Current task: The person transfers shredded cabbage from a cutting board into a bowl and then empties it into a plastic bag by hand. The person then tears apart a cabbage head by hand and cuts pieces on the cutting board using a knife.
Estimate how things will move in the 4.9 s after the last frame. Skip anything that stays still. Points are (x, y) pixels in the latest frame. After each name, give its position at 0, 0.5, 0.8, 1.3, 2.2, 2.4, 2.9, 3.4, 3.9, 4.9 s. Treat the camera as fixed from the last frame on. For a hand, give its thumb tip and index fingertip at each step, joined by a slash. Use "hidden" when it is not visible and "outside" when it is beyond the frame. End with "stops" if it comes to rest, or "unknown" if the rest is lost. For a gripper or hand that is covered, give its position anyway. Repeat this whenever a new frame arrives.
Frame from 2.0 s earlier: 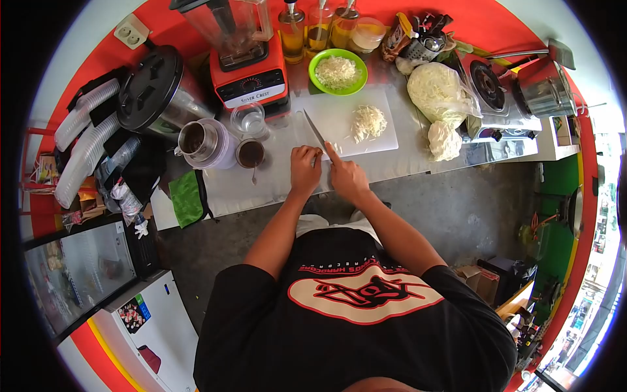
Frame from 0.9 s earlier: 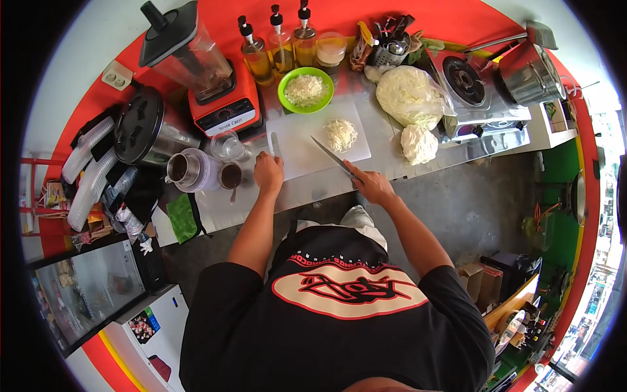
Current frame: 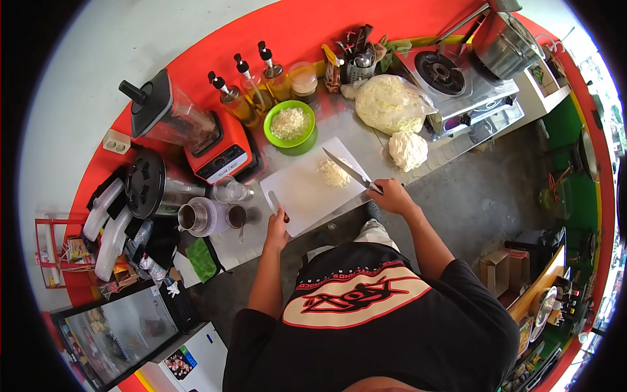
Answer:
white plastic cutting board: (315, 186) (306, 170) (285, 165) (278, 168) (285, 167) (285, 166) (285, 168) (285, 168) (287, 169) (293, 169)
kitchen knife: (351, 171) (343, 150) (328, 132) (308, 126) (303, 123) (304, 121) (311, 133) (314, 134) (309, 145) (298, 132)
pile of shredded cabbage: (335, 171) (328, 149) (301, 140) (286, 139) (291, 146) (292, 148) (293, 144) (293, 133) (289, 124) (288, 123)
left hand: (279, 201)/(287, 212) (280, 202)/(284, 203) (271, 200)/(273, 202) (274, 201)/(277, 201) (279, 199)/(283, 196) (279, 200)/(283, 198) (281, 197)/(285, 195) (281, 198)/(286, 197) (284, 199)/(289, 198) (287, 198)/(292, 198)
right hand: (370, 191)/(375, 189) (366, 176)/(371, 173) (355, 144)/(357, 138) (333, 125)/(331, 122) (326, 123)/(323, 117) (326, 123)/(323, 117) (330, 133)/(326, 128) (330, 135)/(324, 131) (339, 139)/(331, 134) (328, 126)/(320, 122)

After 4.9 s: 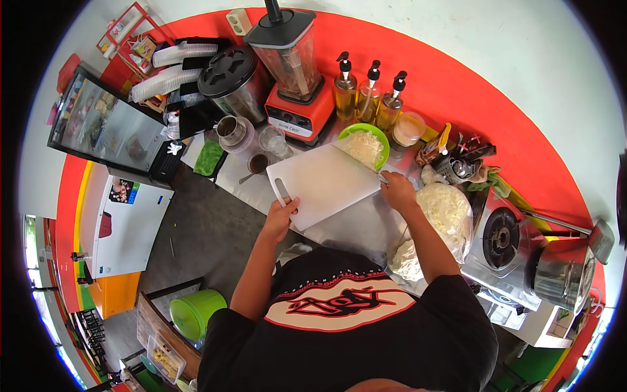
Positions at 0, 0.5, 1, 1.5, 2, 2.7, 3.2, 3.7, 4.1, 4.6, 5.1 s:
white plastic cutting board: (322, 185) (323, 185) (322, 185) (321, 186) (318, 185) (312, 180) (324, 197) (331, 210) (335, 200) stops
kitchen knife: (361, 163) (358, 176) (371, 170) (371, 161) (369, 164) (360, 171) (397, 177) (386, 199) (367, 175) (371, 155) (357, 158)
left hand: (298, 195)/(301, 200) (298, 196)/(302, 198) (293, 197)/(295, 203) (294, 200)/(297, 203) (291, 200)/(294, 205) (284, 197)/(286, 201) (287, 199)/(291, 202) (297, 206)/(298, 210) (298, 191)/(294, 186) (357, 184)/(370, 161) (344, 174)/(367, 161)
right hand: (383, 183)/(383, 173) (384, 193)/(381, 184) (394, 186)/(391, 177) (393, 180)/(392, 173) (387, 184)/(386, 174) (383, 194)/(382, 180) (398, 196)/(404, 189) (386, 222)/(392, 216) (378, 203)/(384, 194) (385, 183)/(389, 178) (367, 188)/(370, 184)

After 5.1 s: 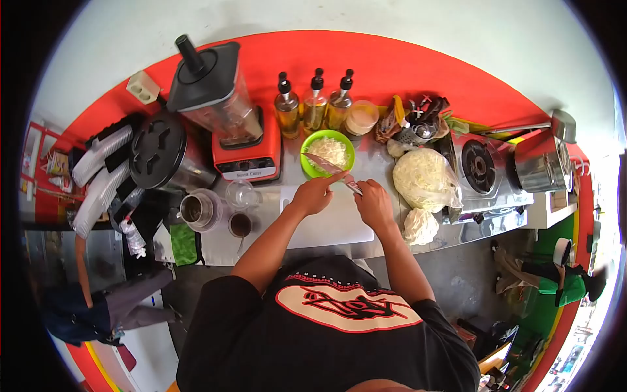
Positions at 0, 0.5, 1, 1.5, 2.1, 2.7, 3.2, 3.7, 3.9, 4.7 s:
kitchen knife: (335, 171) (352, 172) (359, 160) (338, 158) (338, 155) (344, 162) (352, 169) (372, 189) (379, 179) (338, 198)
green plastic bowl: (327, 155) (327, 155) (327, 155) (327, 155) (327, 155) (327, 155) (327, 155) (324, 156) (322, 156) (313, 240)
pile of shredded cabbage: (327, 154) (327, 154) (327, 154) (327, 154) (327, 154) (327, 154) (327, 154) (324, 155) (322, 155) (314, 238)
left hand: (329, 191)/(345, 169) (318, 180)/(330, 155) (319, 171)/(317, 154) (317, 163)/(315, 154) (340, 177)/(349, 149) (317, 165)/(316, 140) (312, 170)/(310, 167) (313, 175)/(303, 171) (316, 171)/(316, 170) (308, 263)/(309, 258)
right hand: (359, 194)/(360, 189) (376, 186)/(376, 178) (383, 173)/(382, 168) (360, 171)/(361, 173) (355, 161)/(355, 171) (366, 172)/(367, 180) (369, 187)/(370, 184) (381, 201)/(383, 197) (389, 198)/(393, 194) (356, 218)/(354, 203)

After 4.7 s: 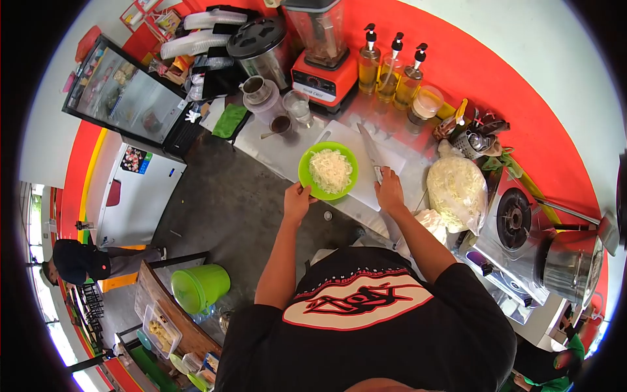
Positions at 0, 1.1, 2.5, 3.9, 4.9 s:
kitchen knife: (371, 153) (371, 169) stops
green plastic bowl: (328, 171) (435, 197) (455, 196) (448, 200) (468, 187)
clear plastic bag of shredded cabbage: (458, 192) (458, 192) (452, 170) (449, 175) (447, 189)
pile of shredded cabbage: (330, 171) (435, 199) (454, 197) (446, 202) (459, 191)
left hand: (309, 183)/(314, 182) (405, 200)/(406, 198) (447, 159)/(452, 141) (449, 247)/(459, 235) (463, 183)/(459, 165)
right hand: (376, 180)/(383, 166) (465, 193)/(452, 188) (483, 190)/(468, 190) (474, 197)/(460, 196) (485, 187)/(488, 175)

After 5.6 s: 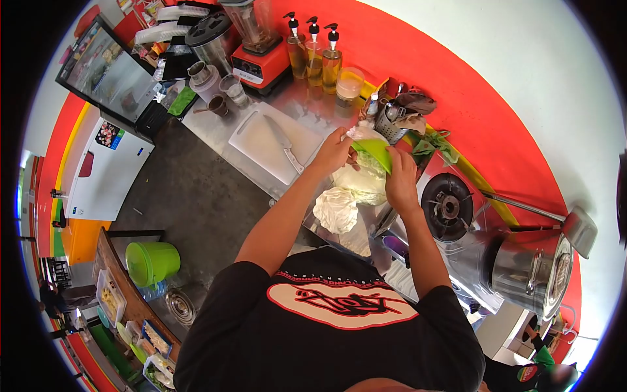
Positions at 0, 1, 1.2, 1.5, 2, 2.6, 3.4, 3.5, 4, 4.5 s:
green plastic bowl: (372, 154) (386, 155) (392, 151) (417, 143) (376, 113) (303, 106) (308, 100) stops
left hand: (354, 133)/(356, 135) (355, 129)/(358, 129) (353, 131)/(352, 130) (348, 132)/(346, 131) (322, 122)/(324, 119) (274, 122)/(279, 111) (346, 161)/(352, 121) (355, 151)/(358, 128) (344, 112)/(348, 112) (345, 106)/(349, 107)
right hand: (391, 167)/(389, 146) (406, 171)/(403, 151) (411, 163)/(415, 145) (437, 156)/(441, 146) (405, 129)/(393, 122) (315, 111)/(319, 110) (369, 132)/(394, 111) (388, 157)/(418, 136) (411, 175)/(412, 157) (419, 163)/(415, 158)

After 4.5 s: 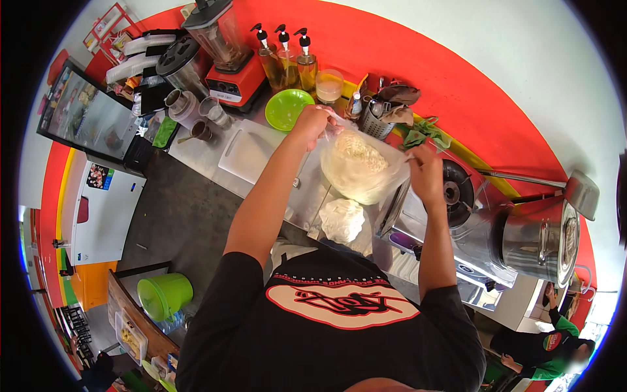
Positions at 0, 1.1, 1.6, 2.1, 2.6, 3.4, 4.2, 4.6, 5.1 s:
pale cabbage head: (342, 220) (342, 220) (342, 220) (342, 220) (342, 220) (327, 207) (238, 151) stops
left hand: (329, 112)/(333, 112) (323, 150)/(331, 148) (322, 145)/(324, 152) (317, 144)/(322, 150) (328, 200)/(324, 187) (322, 216)/(319, 184) (235, 157)/(228, 143) (232, 144)/(231, 128) (231, 144)/(233, 139)
right hand: (413, 157)/(408, 153) (404, 155)/(399, 152) (404, 138)/(404, 144) (397, 135)/(404, 133) (332, 188)/(333, 182) (347, 195)/(347, 184) (244, 157)/(252, 139) (238, 153)/(244, 134) (239, 158)/(242, 137)

